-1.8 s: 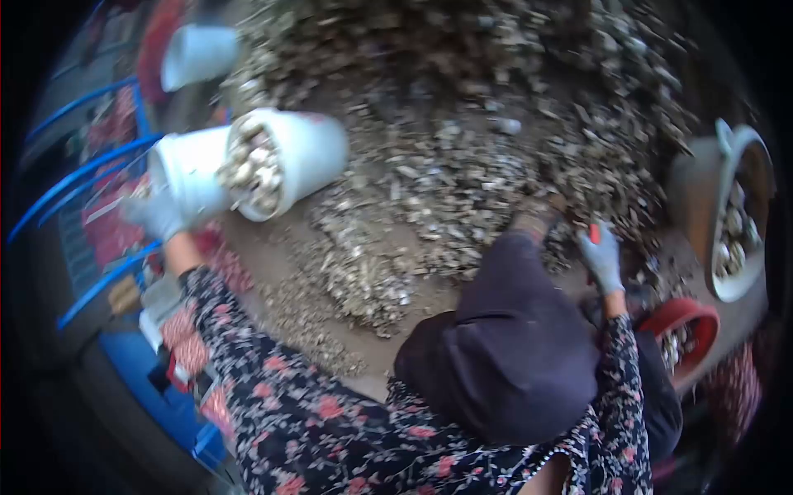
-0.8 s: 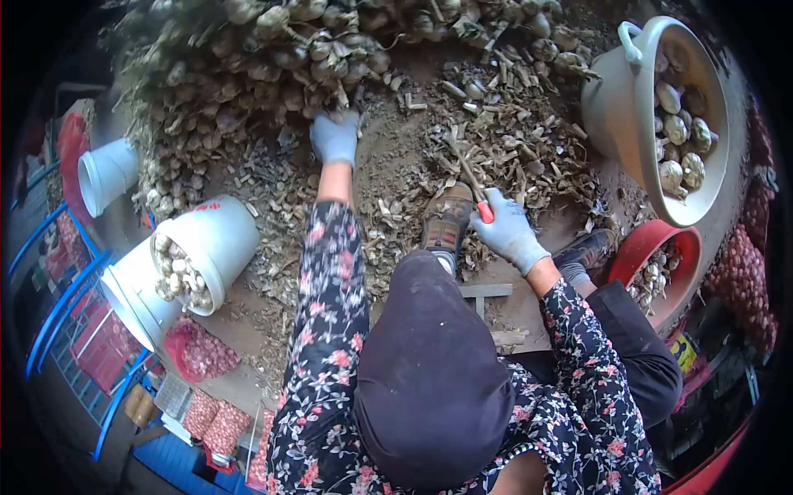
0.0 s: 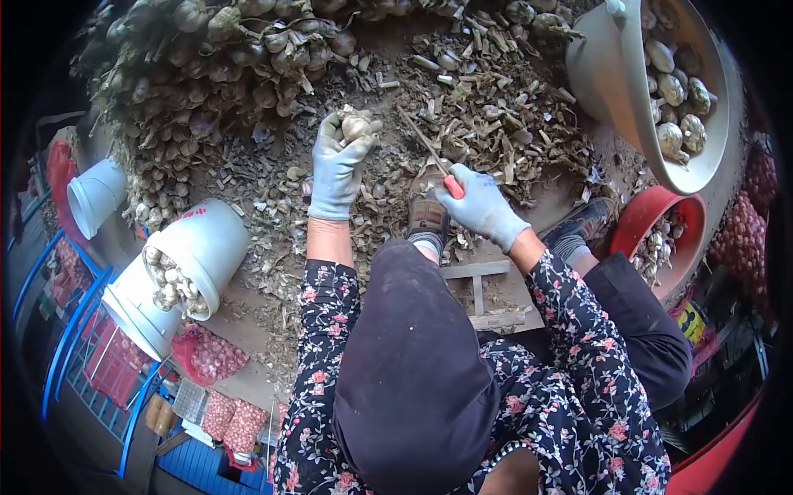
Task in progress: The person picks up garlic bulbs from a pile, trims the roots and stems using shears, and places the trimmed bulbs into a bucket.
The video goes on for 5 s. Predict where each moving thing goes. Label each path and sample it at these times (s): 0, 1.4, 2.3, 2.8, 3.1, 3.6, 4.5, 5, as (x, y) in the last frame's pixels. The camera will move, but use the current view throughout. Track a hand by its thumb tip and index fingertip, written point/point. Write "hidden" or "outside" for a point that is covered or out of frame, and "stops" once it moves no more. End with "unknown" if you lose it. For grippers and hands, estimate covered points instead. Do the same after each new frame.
red-handled shears: (444, 173) (501, 167) (415, 167) (421, 171) (448, 195) (458, 187) (402, 170) (451, 179)
garlic bulb: (356, 126) (473, 83) hidden hidden hidden hidden hidden hidden
small white garlic bulb: hidden hidden (340, 138) (358, 146) (353, 138) (289, 153) hidden hidden
left hand: (371, 136)/(351, 110) (480, 85)/(464, 76) (355, 153)/(342, 121) (375, 159)/(363, 131) (365, 145)/(354, 122) (282, 149)/(279, 133) (361, 156)/(334, 114) (373, 153)/(358, 113)
right hand: (438, 192)/(449, 179) (490, 179)/(502, 177) (431, 198)/(440, 167) (434, 204)/(444, 176) (435, 216)/(448, 199) (445, 206)/(459, 208) (412, 199)/(425, 167) (445, 203)/(459, 189)

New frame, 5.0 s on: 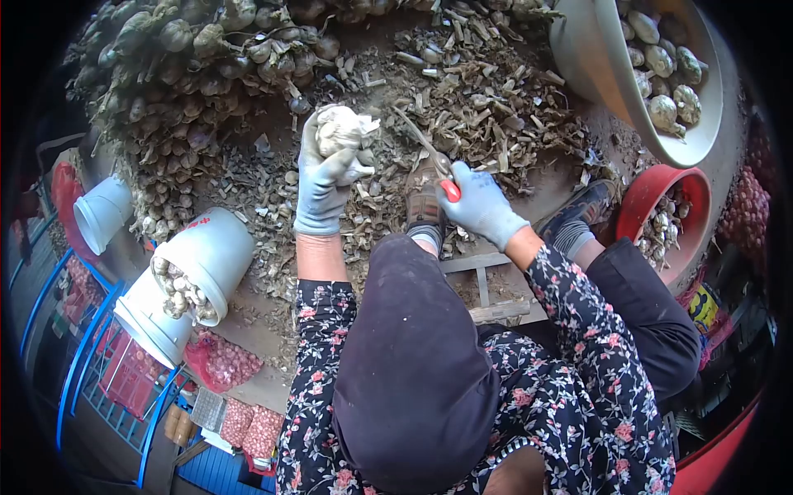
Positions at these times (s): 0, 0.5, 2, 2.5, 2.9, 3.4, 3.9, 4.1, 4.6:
red-handled shears: (442, 171) (430, 178) (505, 198) (479, 184) (490, 193) (534, 227) hidden hidden (176, 430)
large white garlic bulb: (339, 130) (366, 124) (544, 62) hidden hidden hidden hidden hidden hidden
left hand: (357, 150)/(341, 113) (376, 152)/(357, 109) (561, 117)/(528, 33) (308, 95)/(302, 96) (175, 288)/(167, 284) (200, 389)/(157, 346) outside (227, 491)/(217, 476) (203, 420)/(202, 415)
right hand: (438, 195)/(452, 180) (415, 206)/(420, 196) (480, 179)/(487, 192) (462, 195)/(465, 205) (469, 198)/(478, 198) (418, 322)/(446, 271) outside outside unknown

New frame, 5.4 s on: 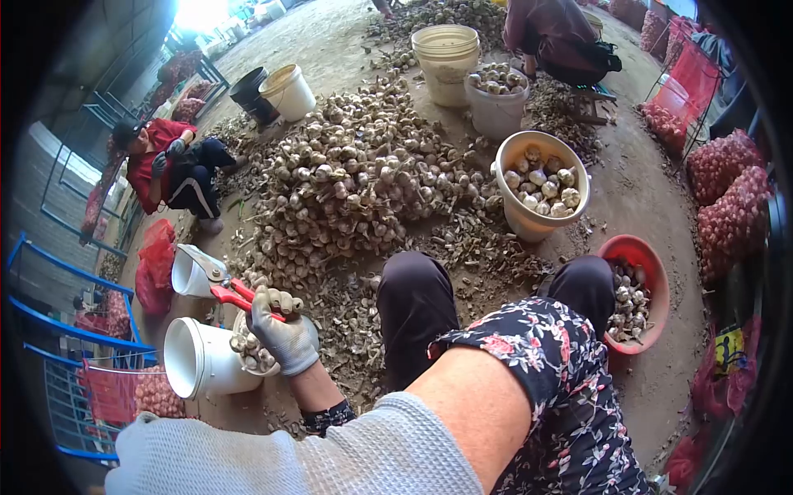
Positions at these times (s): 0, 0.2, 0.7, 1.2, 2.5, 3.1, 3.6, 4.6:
red-handled shears: (227, 286) (232, 279) (360, 172) (470, 161) (474, 252) (497, 265) (493, 264) (472, 246)
long-stemmed garlic bulb: hidden hidden hidden hidden hidden hidden (440, 243) (436, 222)
left hand: (257, 287)/(259, 278) (267, 283)/(269, 276) (388, 199)/(358, 174) (467, 192)/(450, 159) (399, 182)/(387, 165) (412, 227)/(405, 209) (435, 245)/(432, 226) (443, 218)/(436, 215)

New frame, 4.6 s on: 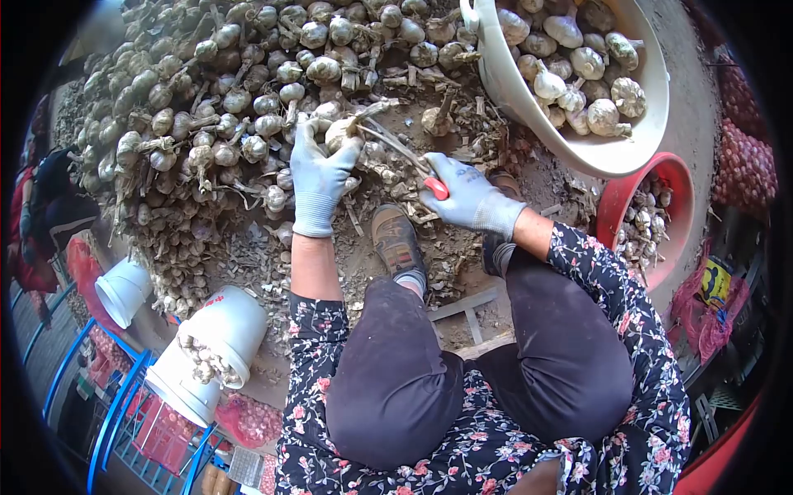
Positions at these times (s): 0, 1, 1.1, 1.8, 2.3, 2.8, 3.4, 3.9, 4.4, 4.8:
red-handled shears: (428, 177) (441, 171) (443, 172) (455, 197) (470, 196) (466, 198) (447, 184) (411, 157) (406, 157) (420, 150)
long-stemmed garlic bulb: (343, 136) (354, 148) (356, 154) (356, 180) (424, 145) (568, 128) stops
large garlic bulb: hidden hidden hidden hidden hidden (306, 112) (342, 140) (384, 180) (365, 185) (379, 186)
left hand: (355, 137)/(338, 127) (372, 166)/(352, 128) (377, 178)/(359, 134) (375, 207)/(378, 167) (463, 177)/(445, 130) (335, 130)/(315, 105) (366, 154)/(352, 142) (394, 216)/(380, 154) (389, 208)/(373, 166) (397, 211)/(370, 168)
right hand: (422, 192)/(430, 170) (452, 193)/(457, 152) (454, 194)/(455, 151) (466, 213)/(470, 194) (469, 206)/(479, 200) (465, 210)/(477, 201) (437, 203)/(434, 172) (402, 159)/(389, 163) (391, 180)/(382, 173) (400, 170)/(403, 167)

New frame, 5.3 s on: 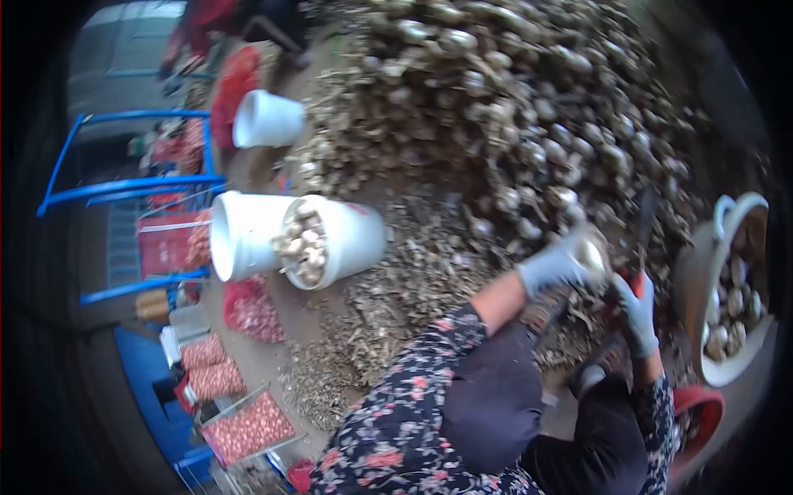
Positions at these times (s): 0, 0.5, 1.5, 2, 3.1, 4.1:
red-handled shears: (641, 266) (610, 277) (611, 294) (611, 307) (616, 293) (617, 308)
large garlic bulb: (589, 255) (571, 216) (592, 262) (591, 268) hidden hidden
garlic bulb: hidden hidden hidden (610, 246) (587, 231) (591, 261)
left hand: (597, 282)/(604, 244) (579, 246)/(576, 195) (597, 287)/(600, 250) (594, 293)/(598, 256) (599, 263)/(591, 209) (593, 289)/(604, 244)
right hand: (614, 277)/(615, 271) (605, 298)/(627, 270) (608, 314)/(619, 304) (609, 326)/(621, 315) (611, 312)/(629, 298) (618, 324)/(632, 304)

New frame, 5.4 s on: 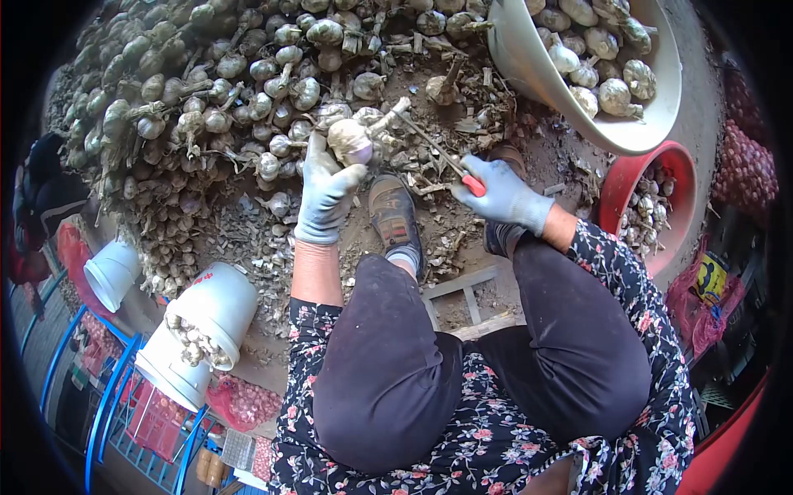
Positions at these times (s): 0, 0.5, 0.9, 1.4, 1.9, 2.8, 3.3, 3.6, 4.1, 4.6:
red-handled shears: (460, 172) (432, 167) (442, 129) (470, 158) (526, 163) (491, 166) (442, 145) (447, 151) (481, 156) (453, 167)
purple-tinged garlic bulb: (351, 141) (357, 144) (376, 156) (360, 142) (607, 44) hidden hidden hidden hidden hidden
dusty garlic bulb: (368, 87) (368, 87) (368, 87) (368, 87) (373, 93) (384, 107) (361, 115) (373, 120) (379, 90) hidden
left hand: (365, 163)/(346, 119) (372, 141)/(343, 103) (400, 168)/(367, 98) (389, 135)/(358, 104) (435, 90)/(406, 69) (406, 120)/(394, 87) (389, 137)/(358, 94) (406, 134)/(372, 99) (393, 83)/(380, 66) (290, 150)/(272, 137)
right hand: (452, 192)/(463, 175) (424, 197)/(436, 180) (421, 161)/(430, 153) (461, 178)/(473, 181) (524, 178)/(534, 174) (485, 178)/(502, 171) (454, 168)/(465, 136) (463, 175)/(471, 153) (481, 168)/(494, 156) (458, 183)/(470, 168)

